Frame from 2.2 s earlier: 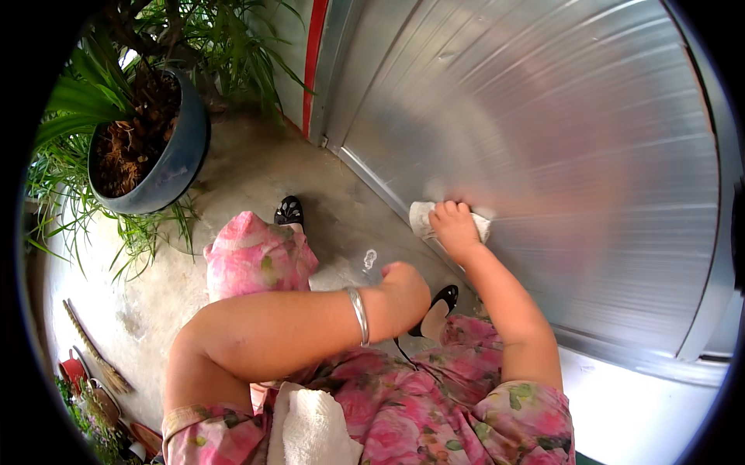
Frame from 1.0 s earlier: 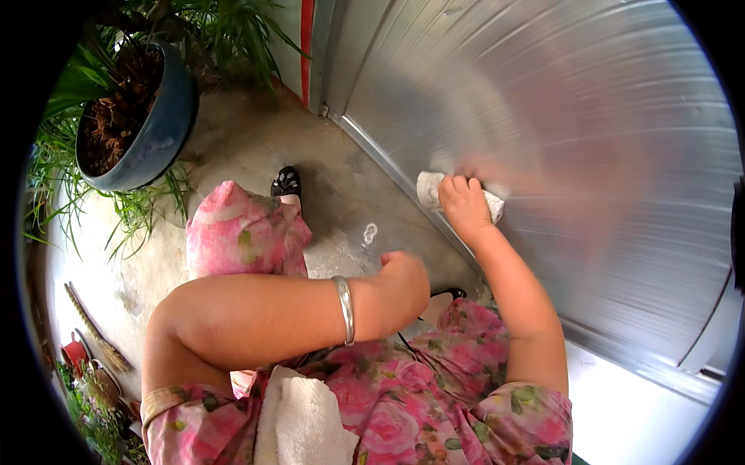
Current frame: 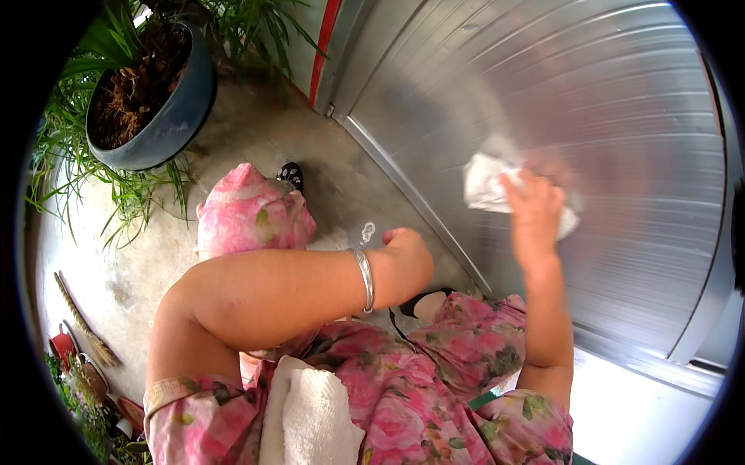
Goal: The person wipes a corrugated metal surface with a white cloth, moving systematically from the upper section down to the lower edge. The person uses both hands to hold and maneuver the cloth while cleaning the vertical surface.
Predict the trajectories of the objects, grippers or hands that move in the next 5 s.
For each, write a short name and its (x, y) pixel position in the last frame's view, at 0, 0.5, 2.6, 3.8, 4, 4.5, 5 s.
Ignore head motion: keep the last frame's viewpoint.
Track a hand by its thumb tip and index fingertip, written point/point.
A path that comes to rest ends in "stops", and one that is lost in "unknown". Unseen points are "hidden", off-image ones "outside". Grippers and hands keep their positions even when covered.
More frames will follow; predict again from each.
white cleaning cloth: (510, 192) (583, 165) (522, 183) (494, 201) (605, 192) (489, 202) (440, 218)
left hand: (389, 286)/(394, 277) (384, 272)/(388, 267) (387, 273)/(390, 267) (389, 279)/(395, 269) (385, 269)/(389, 264) (387, 284)/(389, 276) (390, 294)/(397, 279)
right hand: (520, 202)/(509, 179) (604, 195)/(601, 159) (529, 198)/(522, 172) (496, 210)/(489, 190) (622, 227)/(621, 195) (488, 209)/(481, 191) (430, 218)/(428, 213)

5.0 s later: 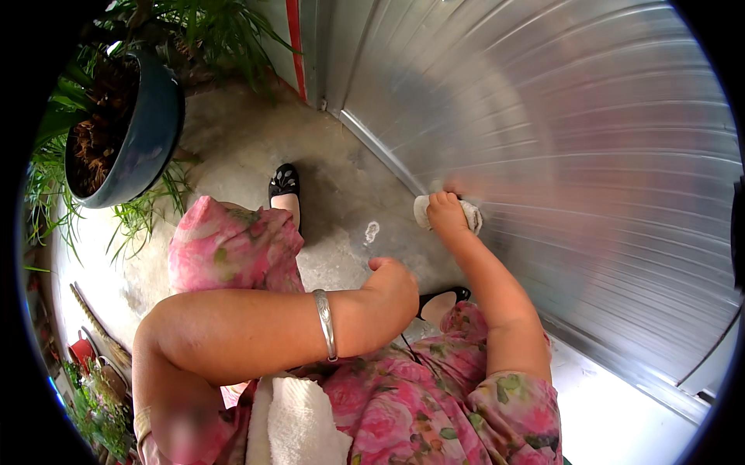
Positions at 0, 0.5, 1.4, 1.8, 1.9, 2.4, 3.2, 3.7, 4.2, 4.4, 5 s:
white cleaning cloth: (447, 214) (527, 223) (504, 218) (516, 228) (565, 226) (640, 240) (555, 234) (491, 203) (420, 192) (418, 193) (499, 221)
left hand: (380, 313)/(389, 295) (380, 286)/(384, 280) (379, 284)/(381, 281) (385, 278)/(387, 274) (388, 275)/(390, 271) (391, 245)/(388, 243) (388, 243)/(388, 240) (378, 280)/(383, 272) (385, 303)/(387, 289) (385, 302)/(390, 287) (387, 286)/(393, 277)
right hand: (436, 215)/(434, 210) (534, 235)/(525, 208) (502, 225)/(495, 204) (520, 236)/(515, 214) (583, 252)/(583, 224) (640, 270)/(661, 262) (556, 236)/(545, 225) (498, 207)/(492, 199) (429, 197)/(426, 194) (428, 199)/(424, 195) (504, 231)/(498, 221)

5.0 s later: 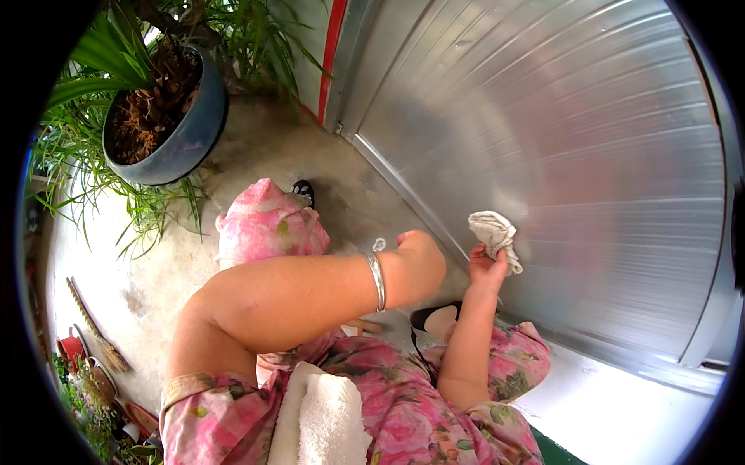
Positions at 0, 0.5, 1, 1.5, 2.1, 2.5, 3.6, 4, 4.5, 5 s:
white cleaning cloth: (496, 236) (533, 240) (449, 231) (432, 229) (532, 248) (544, 249) (449, 245) (512, 257) (600, 255) (474, 250)
left hand: (403, 283)/(407, 276) (403, 284)/(408, 275) (409, 310)/(415, 296) (405, 306)/(411, 291) (403, 277)/(408, 273) (401, 284)/(406, 280) (406, 306)/(413, 289) (406, 277)/(410, 271) (408, 259)/(412, 256) (411, 269)/(416, 264)
right hand: (501, 244)/(495, 235) (540, 244)/(537, 233) (458, 232)/(455, 229) (441, 232)/(438, 230) (542, 253)/(539, 244) (555, 253)/(552, 243) (455, 245)/(454, 245) (518, 255)/(520, 252) (611, 261)/(608, 254) (479, 247)/(479, 245)

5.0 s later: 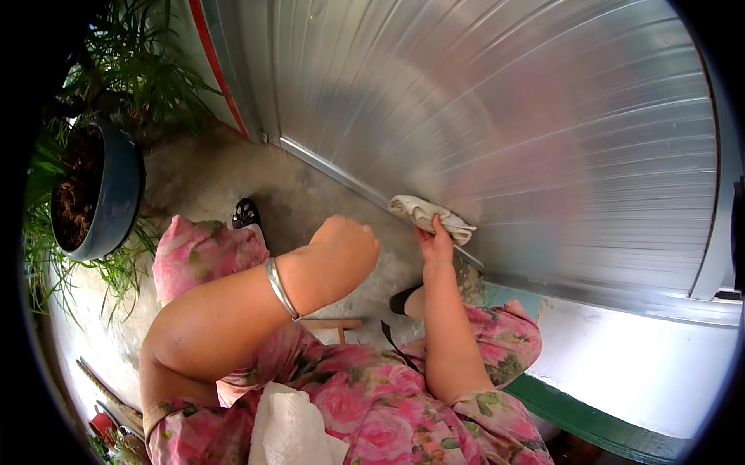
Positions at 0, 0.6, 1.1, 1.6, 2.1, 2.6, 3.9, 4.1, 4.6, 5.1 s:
white cleaning cloth: (432, 217) (493, 180) (598, 156) (414, 203) (393, 214) (471, 205) (418, 226) (415, 226) (494, 224) (594, 214)
left hand: (347, 262)/(352, 255) (350, 247)/(350, 240) (342, 245)/(340, 238) (335, 248)/(338, 233) (322, 258)/(342, 232) (339, 246)/(344, 235) (340, 245)/(351, 231) (338, 245)/(349, 232) (349, 239)/(347, 226) (343, 238)/(340, 225)
right hand: (436, 213)/(436, 211) (508, 190)/(503, 178) (591, 176)/(574, 155) (422, 198)/(422, 196) (403, 212)/(400, 213) (483, 208)/(478, 203) (423, 223)/(423, 223) (420, 224)/(422, 225) (506, 223)/(503, 219) (610, 215)/(603, 206)

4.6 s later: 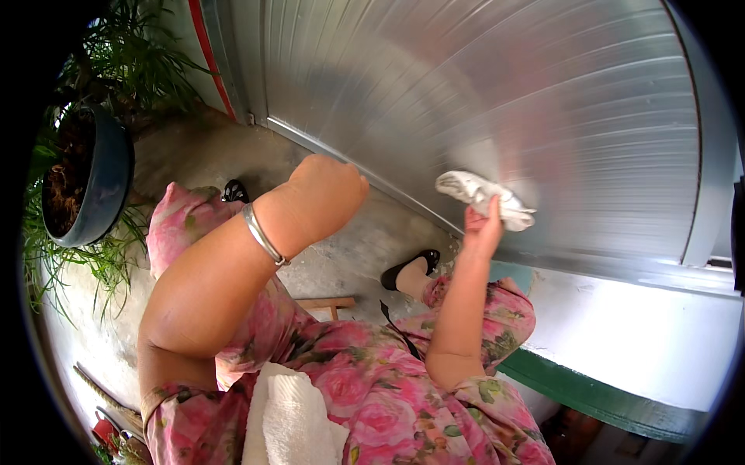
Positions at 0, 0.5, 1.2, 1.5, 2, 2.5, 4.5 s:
white cleaning cloth: (484, 198) (584, 184) (414, 207) (411, 211) (465, 201) (609, 187) (603, 181)
left hand: (340, 208)/(338, 195) (334, 208)/(332, 195) (333, 224)/(344, 206) (331, 224)/(343, 206) (339, 208)/(339, 201) stops
right hand: (496, 196)/(493, 193) (599, 184)/(592, 177) (421, 204)/(420, 204) (418, 209)/(417, 211) (477, 199)/(473, 198) (628, 192)/(622, 179) (622, 181)/(620, 175)

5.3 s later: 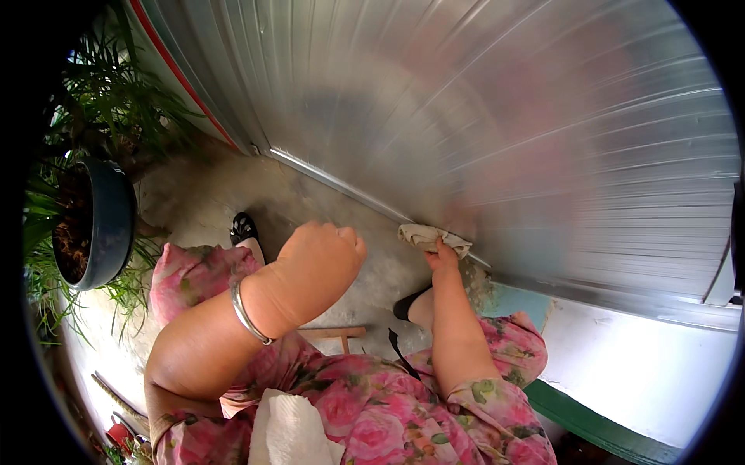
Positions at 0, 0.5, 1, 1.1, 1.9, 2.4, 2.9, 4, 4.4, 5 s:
white cleaning cloth: (434, 238) (456, 226) (492, 241) (471, 243) (646, 281) (664, 265) (546, 247) (616, 250) (640, 249) (490, 247)
left hand: (340, 268)/(343, 255) (393, 247)/(403, 233) (455, 269)/(489, 210) (443, 278)/(482, 222) (629, 267)/(663, 288) (662, 263)/(669, 271) (541, 261)/(551, 261) (609, 240)/(622, 259) (637, 232)/(649, 257) (487, 256)/(497, 256)
right hand: (440, 235)/(440, 233) (462, 227)/(465, 216) (465, 243)/(483, 202) (439, 249)/(455, 204) (418, 267)/(416, 258) (448, 307)/(451, 299) (433, 331)/(432, 318) (434, 323)/(432, 304) (439, 330)/(435, 312) (448, 338)/(444, 322)

